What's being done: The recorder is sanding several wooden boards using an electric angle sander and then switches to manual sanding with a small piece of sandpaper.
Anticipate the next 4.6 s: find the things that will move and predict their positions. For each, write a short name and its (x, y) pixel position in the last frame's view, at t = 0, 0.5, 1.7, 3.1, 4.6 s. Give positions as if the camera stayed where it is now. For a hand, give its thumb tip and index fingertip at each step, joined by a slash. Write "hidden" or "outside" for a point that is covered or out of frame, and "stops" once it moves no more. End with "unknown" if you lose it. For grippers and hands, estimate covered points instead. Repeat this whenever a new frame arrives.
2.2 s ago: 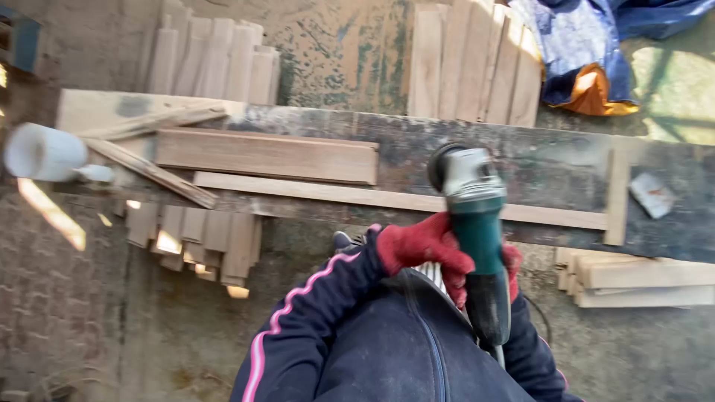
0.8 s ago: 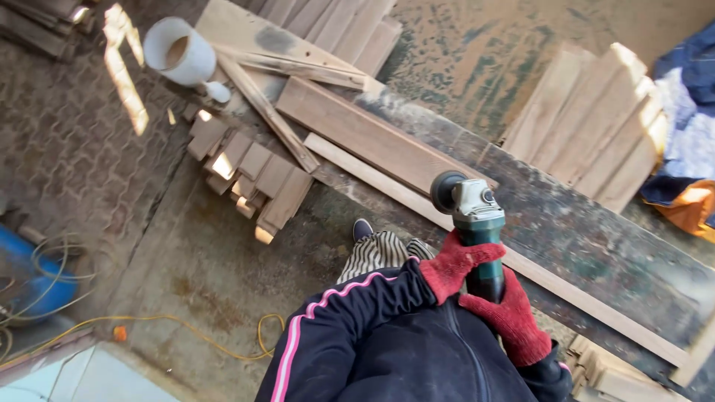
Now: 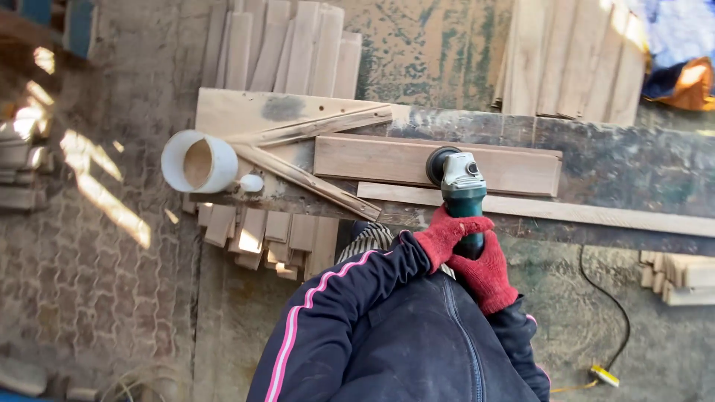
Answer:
green electric angle sander: (463, 199) (459, 196) (395, 178) (479, 194) (444, 184)
left hand: (494, 225)/(476, 208) (486, 221)/(470, 205) (421, 191)/(409, 187) (507, 216)/(488, 203) (472, 198)/(455, 192)
right hand: (436, 253)/(467, 237) (430, 245)/(461, 231) (388, 235)/(415, 207) (451, 243)/(481, 226) (425, 238)/(453, 217)

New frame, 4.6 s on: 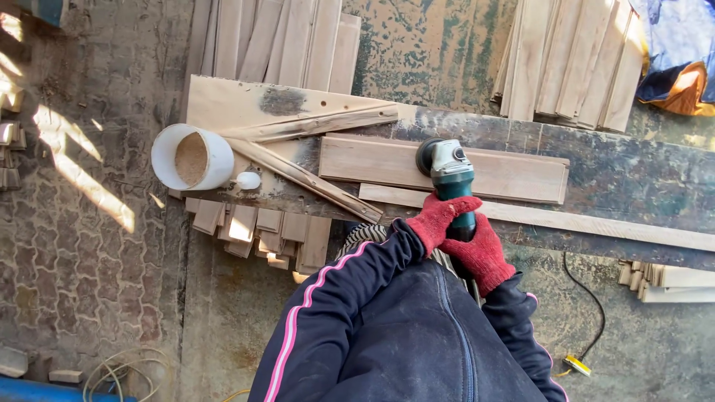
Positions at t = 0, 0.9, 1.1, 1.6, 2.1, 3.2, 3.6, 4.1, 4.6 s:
green electric angle sander: (452, 185) (395, 174) (463, 181) (469, 188) (362, 180) (444, 180) (512, 193) (427, 194) (369, 195)
left hand: (481, 203)/(463, 193) (417, 179)/(405, 177) (487, 198)/(473, 185) (499, 205)/(484, 194) (384, 185)/(375, 180) (469, 202)/(455, 188) (534, 218)/(517, 198) (450, 218)/(439, 202) (395, 214)/(386, 201)
right hand: (431, 242)/(459, 218) (396, 229)/(416, 194) (447, 240)/(471, 217) (446, 245)/(474, 223) (372, 238)/(391, 203) (430, 229)/(450, 204) (480, 238)/(503, 216) (406, 245)/(429, 220) (357, 253)/(376, 220)

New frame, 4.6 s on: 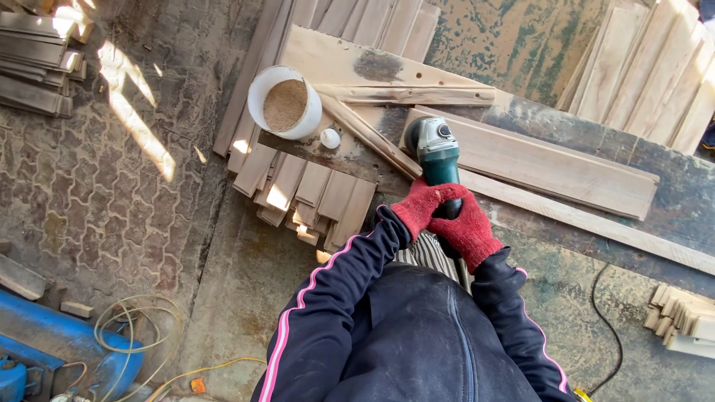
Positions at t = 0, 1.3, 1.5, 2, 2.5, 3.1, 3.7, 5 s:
green electric angle sander: (439, 166) (440, 163) (438, 149) (535, 181) (500, 173) (474, 186) (566, 220) (611, 210)
left hand: (461, 190)/(448, 178) (468, 185)/(454, 173) (459, 162)/(446, 155) (557, 206)/(539, 191) (523, 199)/(507, 184) (496, 206)/(483, 192) (590, 261)/(572, 239) (638, 237)/(611, 220)
right hand: (420, 220)/(442, 192) (420, 219)/(444, 189) (418, 201)/(444, 171) (497, 225)/(525, 212) (466, 218)/(495, 199) (460, 241)/(482, 206) (543, 262)/(558, 246) (577, 251)/(596, 237)

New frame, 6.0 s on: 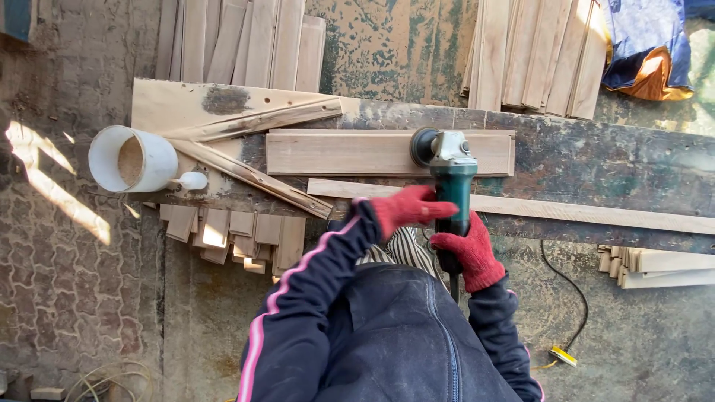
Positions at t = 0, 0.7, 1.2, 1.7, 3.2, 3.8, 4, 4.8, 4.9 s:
green electric angle sander: (452, 188) (575, 258) (581, 270) (582, 253) (467, 201) (427, 178) (410, 175) (327, 167) (322, 167)
wide grooved wooden board: (390, 153) (423, 165) (425, 77) (402, 155) (390, 164) stops
left hand: (467, 208)/(447, 213) (433, 176)/(432, 152) (417, 72)/(407, 88) (385, 164)/(385, 168) (498, 239)/(482, 209) (448, 202)/(438, 188) (435, 195)/(424, 183) (349, 183)/(346, 176) (344, 184)/(340, 177)
right hand: (423, 242)/(445, 222) (521, 303)/(532, 275) (533, 309)/(548, 274) (535, 299)/(544, 262) (442, 259)/(455, 251) (398, 229)/(427, 213) (385, 227)/(413, 206) (310, 224)/(343, 199) (307, 226)/(339, 200)

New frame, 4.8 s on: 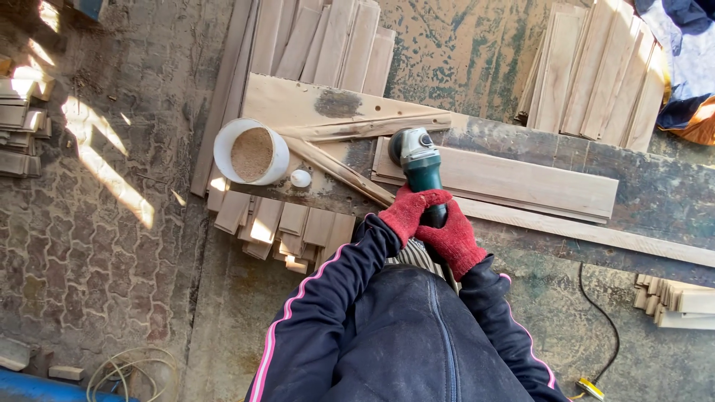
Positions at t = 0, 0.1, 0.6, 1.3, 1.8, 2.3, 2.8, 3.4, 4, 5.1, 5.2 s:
green electric angle sander: (422, 174) (416, 174) (460, 186) (421, 173) (415, 174) (506, 184) (480, 183) (415, 177) (523, 189) (491, 201) (493, 204)
left hand: (448, 193)/(433, 184) (442, 193)/(426, 184) (485, 211)/(470, 198) (450, 192)/(434, 182) (442, 188)/(428, 181) (529, 209)/(512, 193) (509, 206)/(489, 191) (441, 191)/(424, 186) (547, 216)/(527, 200) (517, 223)/(498, 208) (520, 227)/(502, 213)
right hand: (405, 230)/(432, 207) (402, 232)/(428, 207) (434, 236)/(460, 217) (409, 231)/(434, 204) (408, 230)/(432, 201) (471, 232)/(497, 219) (452, 235)/(477, 219) (407, 236)/(432, 212) (485, 235)/(509, 224) (459, 254)/(486, 236) (462, 256)/(488, 242)

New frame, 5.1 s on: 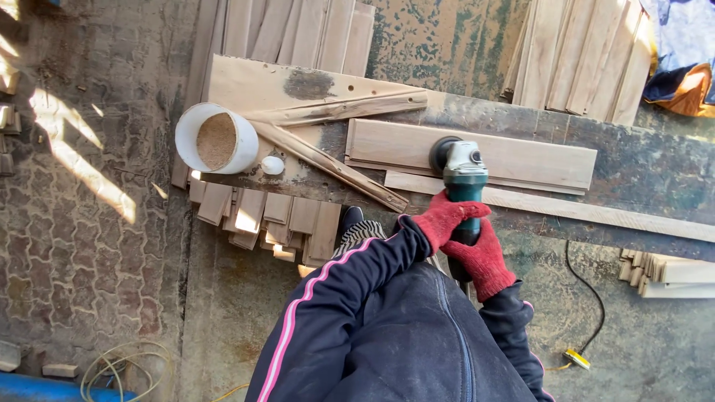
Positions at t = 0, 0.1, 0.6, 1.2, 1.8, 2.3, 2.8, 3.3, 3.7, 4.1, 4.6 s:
green electric angle sander: (464, 188) (466, 191) (393, 178) (419, 189) (434, 169) (434, 168) (407, 166) (415, 165) (395, 162) (427, 164) (484, 172)
left hand: (489, 210)/(472, 194) (492, 213)/(476, 199) (423, 190)/(404, 183) (451, 204)/(432, 194) (460, 182)/(446, 171) (461, 181)/(445, 171) (435, 176)/(418, 171) (441, 174)/(427, 168) (421, 167)/(405, 164) (457, 174)/(440, 167) (512, 187)/(493, 176)
right hand: (432, 242)/(460, 223) (434, 243)/(462, 229) (389, 240)/(411, 207) (407, 249)/(430, 219) (417, 226)/(441, 199) (419, 227)/(442, 200) (401, 224)/(422, 196) (403, 225)/(425, 199) (391, 221)/(412, 190) (415, 221)/(438, 197) (452, 223)/(477, 211)

